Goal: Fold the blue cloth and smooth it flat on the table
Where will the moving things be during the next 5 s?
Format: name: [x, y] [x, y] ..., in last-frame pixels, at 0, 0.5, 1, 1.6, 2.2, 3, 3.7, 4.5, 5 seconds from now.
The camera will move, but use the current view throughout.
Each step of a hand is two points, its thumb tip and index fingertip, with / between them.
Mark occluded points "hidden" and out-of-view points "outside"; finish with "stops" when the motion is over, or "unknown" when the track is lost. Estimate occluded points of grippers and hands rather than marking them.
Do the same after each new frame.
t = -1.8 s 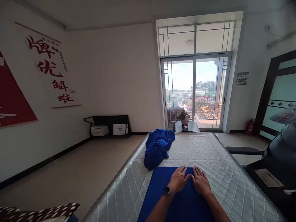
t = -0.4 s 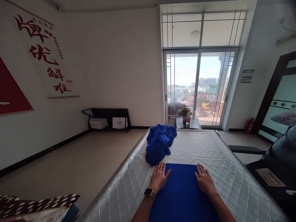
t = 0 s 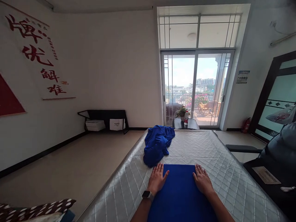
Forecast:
left hand: [169, 172]/[164, 164] [182, 174]/[179, 167] [194, 177]/[191, 169] [164, 173]/[159, 166] [163, 172]/[158, 166] [168, 172]/[161, 165] [197, 175]/[193, 167] [164, 172]/[159, 165] [164, 171]/[158, 164]

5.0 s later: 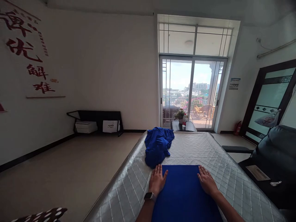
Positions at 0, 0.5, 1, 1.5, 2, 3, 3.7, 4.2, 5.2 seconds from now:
left hand: [167, 171]/[161, 165] [167, 172]/[161, 165] [202, 184]/[198, 174] [174, 181]/[168, 172] [168, 182]/[161, 173] [208, 193]/[203, 180] [167, 193]/[161, 181] [167, 194]/[161, 181] [176, 210]/[170, 193]
right hand: [198, 176]/[199, 168] [200, 180]/[200, 172] [201, 182]/[199, 173] [200, 180]/[200, 171] [201, 181]/[201, 172] [206, 195]/[202, 182] [204, 193]/[203, 181] [208, 206]/[206, 193] [209, 209]/[206, 195]

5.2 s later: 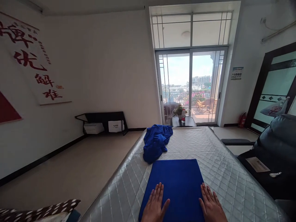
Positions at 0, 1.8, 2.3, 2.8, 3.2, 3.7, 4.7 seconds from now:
right hand: [201, 201]/[199, 188] [202, 209]/[201, 195] [201, 202]/[201, 189] [196, 189]/[198, 178] [198, 191]/[197, 180] [197, 189]/[198, 178] [193, 175]/[194, 166]

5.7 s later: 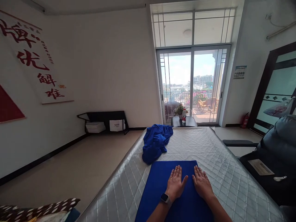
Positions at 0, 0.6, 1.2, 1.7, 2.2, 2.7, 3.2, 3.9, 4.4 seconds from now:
left hand: [185, 178]/[181, 168] [159, 173]/[154, 166] [159, 173]/[154, 166] [159, 174]/[154, 166] [177, 170]/[171, 163] [188, 171]/[184, 163] [161, 169]/[157, 162] [162, 169]/[157, 162] [179, 166]/[173, 160]
right hand: [193, 177]/[194, 168] [193, 177]/[194, 168] [191, 170]/[193, 162] unknown

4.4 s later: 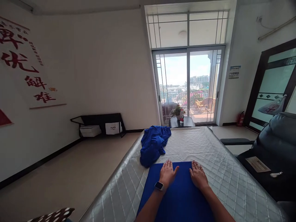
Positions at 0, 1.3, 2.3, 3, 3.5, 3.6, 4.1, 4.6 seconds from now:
left hand: [178, 167]/[172, 162] [160, 170]/[155, 164] [193, 171]/[191, 165] [160, 170]/[156, 164] [147, 170]/[145, 167] [144, 170]/[144, 167] [152, 164]/[153, 160] [145, 162]/[145, 160]

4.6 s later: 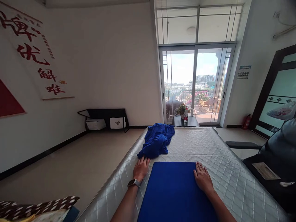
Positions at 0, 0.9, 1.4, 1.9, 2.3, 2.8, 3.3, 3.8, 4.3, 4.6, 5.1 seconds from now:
left hand: [149, 160]/[148, 158] [176, 170]/[173, 163] [164, 169]/[159, 162] [163, 170]/[158, 162] [189, 173]/[185, 164] [181, 175]/[178, 166] [164, 174]/[159, 165] [164, 174]/[159, 165] [171, 170]/[164, 164] [199, 171]/[196, 164] [173, 171]/[172, 164]

